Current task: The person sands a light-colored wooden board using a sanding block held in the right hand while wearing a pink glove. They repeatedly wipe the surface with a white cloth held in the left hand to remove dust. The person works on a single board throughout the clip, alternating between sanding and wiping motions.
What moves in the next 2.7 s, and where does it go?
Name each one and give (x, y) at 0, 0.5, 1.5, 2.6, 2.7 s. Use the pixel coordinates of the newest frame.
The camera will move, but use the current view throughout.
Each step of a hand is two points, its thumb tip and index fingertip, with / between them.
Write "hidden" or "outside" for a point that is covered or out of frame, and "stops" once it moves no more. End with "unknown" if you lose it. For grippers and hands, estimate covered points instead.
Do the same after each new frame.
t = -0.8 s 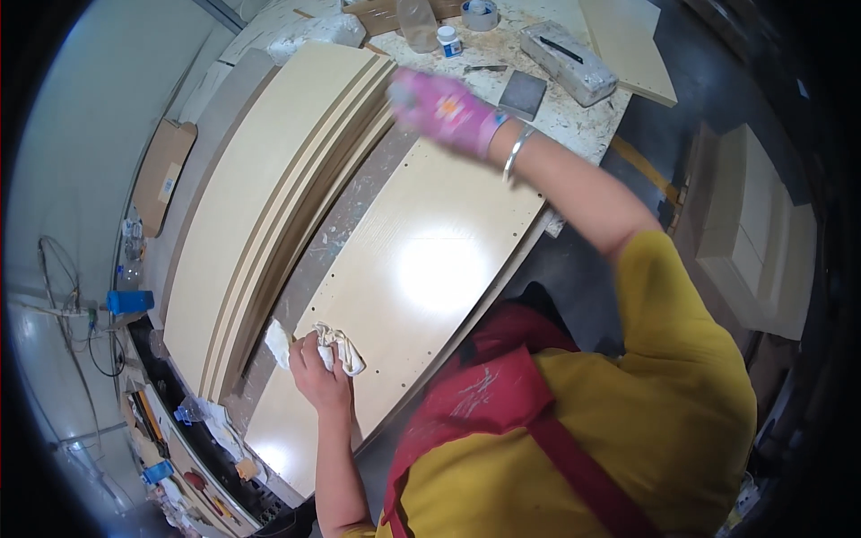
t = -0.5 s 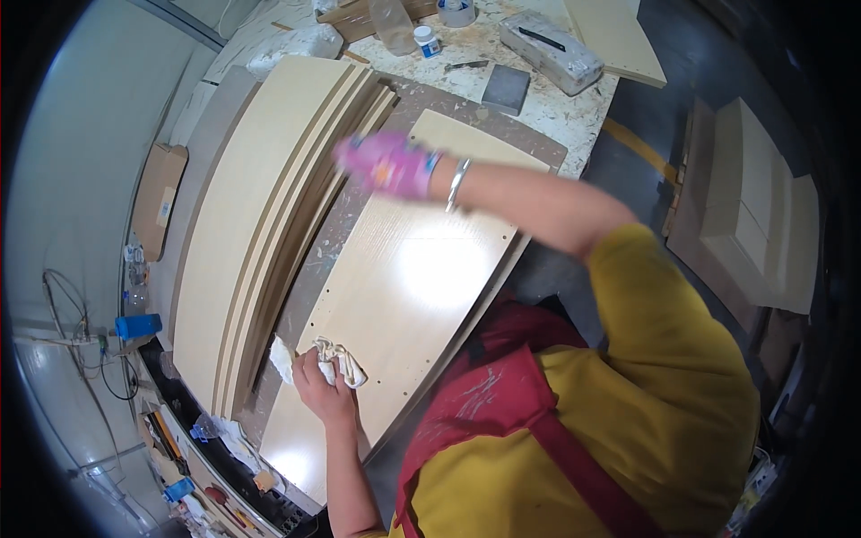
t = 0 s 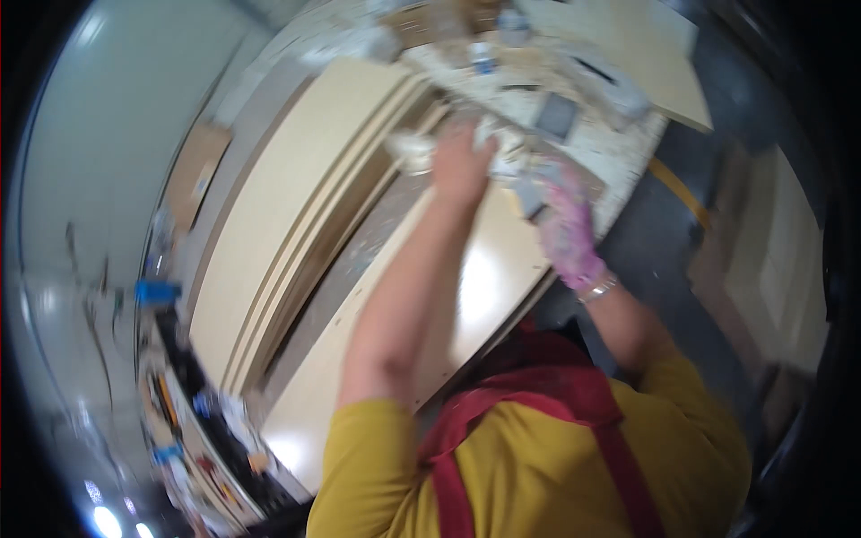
white cloth: (490, 148) (346, 323) (294, 435) (468, 346) (428, 367)
small gray and tan sanding block: (530, 196) (552, 173) (583, 121) (547, 144) (565, 135)
left hand: (489, 140)/(471, 123) (339, 337)/(335, 317) (283, 447)/(272, 445) (475, 352)/(458, 333) (433, 377)/(413, 365)
right hand: (548, 182)/(540, 160) (569, 165)/(561, 145) (593, 115)/(582, 105) (559, 131)/(534, 128) (581, 119)/(556, 114)

